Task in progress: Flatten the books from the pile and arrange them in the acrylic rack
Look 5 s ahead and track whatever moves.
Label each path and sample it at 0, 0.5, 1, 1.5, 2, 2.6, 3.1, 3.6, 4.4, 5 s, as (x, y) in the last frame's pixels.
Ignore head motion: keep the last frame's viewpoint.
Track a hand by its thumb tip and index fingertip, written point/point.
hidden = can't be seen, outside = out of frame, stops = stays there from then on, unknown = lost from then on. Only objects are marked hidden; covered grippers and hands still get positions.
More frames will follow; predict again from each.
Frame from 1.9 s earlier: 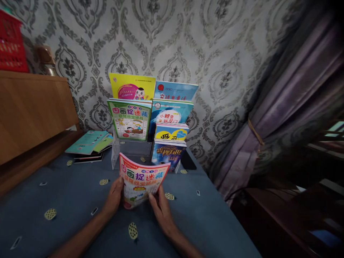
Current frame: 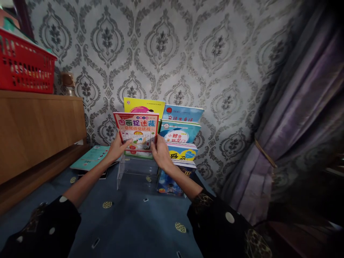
red hidden-picture puzzle book: (138, 133) (141, 138) stops
left hand: (131, 139)/(126, 130) (129, 138)/(126, 136) (128, 138)/(127, 138) (128, 137)/(126, 138) (128, 137)/(127, 136) (131, 126)/(132, 121) (129, 126)/(130, 121) (129, 121)/(131, 119) (128, 113)/(133, 117) (128, 119)/(136, 125)
right hand: (152, 142)/(151, 135) (150, 149)/(154, 135) (150, 145)/(156, 135) (151, 142)/(156, 134) (154, 134)/(159, 124) (156, 131)/(159, 119) (156, 129)/(155, 118) (156, 128)/(152, 122) (155, 121)/(154, 128) (156, 121)/(153, 127)

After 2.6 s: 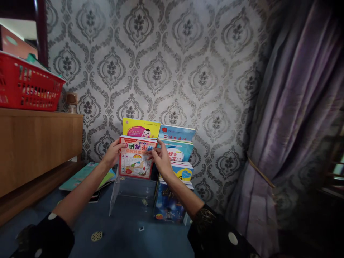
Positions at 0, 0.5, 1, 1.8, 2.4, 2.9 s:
left hand: (128, 145)/(129, 140) (126, 145)/(128, 139) (127, 140)/(128, 138) (126, 132)/(130, 136) (126, 138)/(133, 143) (125, 142)/(128, 145)
right hand: (152, 150)/(155, 138) (152, 148)/(152, 137) (152, 147)/(149, 141) (152, 141)/(151, 147) (152, 140)/(150, 145) (153, 148)/(151, 142)

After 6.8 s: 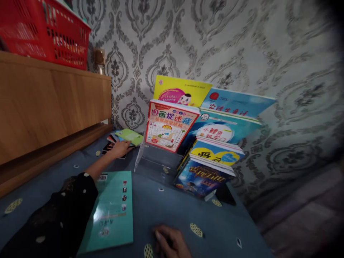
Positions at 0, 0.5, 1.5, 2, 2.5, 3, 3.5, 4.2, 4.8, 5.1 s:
teal Journey to the West book: (109, 208) (107, 208) (141, 243) (141, 246) (140, 244) (140, 244) (140, 246) (141, 242) (140, 241) (139, 240)
left hand: (131, 148)/(131, 144) (106, 190)/(107, 176) (141, 213)/(142, 194) (154, 214)/(153, 197) (169, 222)/(169, 205) (175, 224)/(177, 208) (175, 224)/(178, 209) (174, 221)/(174, 209) (158, 215)/(156, 199) (171, 223)/(177, 209)

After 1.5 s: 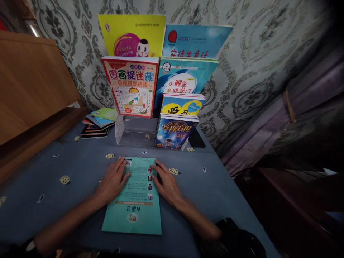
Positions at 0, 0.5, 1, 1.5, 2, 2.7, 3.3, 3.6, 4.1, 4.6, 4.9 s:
left hand: (128, 173)/(127, 160) (139, 171)/(137, 159) (151, 172)/(151, 161) (155, 171)/(158, 161) (156, 172)/(159, 162) (154, 170)/(156, 162) (141, 170)/(140, 160) (153, 172)/(157, 162) (153, 192)/(162, 182) (149, 238)/(168, 224) (149, 232)/(169, 220)
right hand: (153, 175)/(149, 167) (153, 175)/(149, 167) (155, 175)/(149, 166) (159, 170)/(156, 157) (159, 166)/(159, 151) (159, 168)/(157, 155) stops

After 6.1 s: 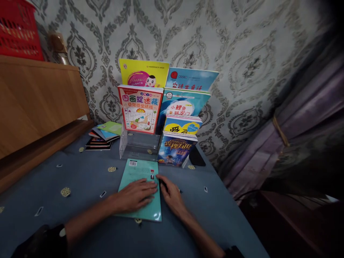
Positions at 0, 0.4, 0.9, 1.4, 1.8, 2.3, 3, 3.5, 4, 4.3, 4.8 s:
left hand: (150, 201)/(158, 191) (134, 169)/(133, 162) (139, 170)/(140, 163) (153, 172)/(157, 166) (155, 172)/(159, 167) (154, 176)/(159, 175) (148, 206)/(157, 205) (130, 159)/(135, 157) (132, 165)/(137, 162) (134, 170)/(139, 166) (136, 177)/(141, 166)
right hand: (161, 185)/(154, 176) (155, 178)/(150, 171) (157, 172)/(153, 165) (160, 166)/(158, 159) (159, 167)/(157, 159) (158, 167)/(157, 159) (156, 171)/(155, 161) (129, 176)/(125, 169) (100, 222)/(102, 198) (110, 223)/(114, 196) (144, 218)/(145, 192)

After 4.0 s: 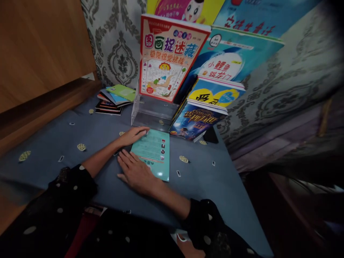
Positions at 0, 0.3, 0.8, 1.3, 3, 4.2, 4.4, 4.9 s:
teal Journey to the West book: (150, 153) (150, 153) (150, 151) (150, 151) (163, 188) (152, 165) stops
left hand: (146, 132)/(150, 130) (148, 137)/(151, 134) (149, 144)/(153, 134) (149, 160)/(158, 153) (121, 199)/(138, 195) (140, 151)/(141, 141) (139, 146)/(141, 138) (141, 143)/(144, 137)
right hand: (116, 175)/(117, 157) (126, 177)/(129, 157) (155, 177)/(158, 158) (155, 178)/(159, 158) (184, 205)/(180, 188) (170, 162)/(168, 153) (172, 155)/(167, 148) (172, 156)/(167, 147)

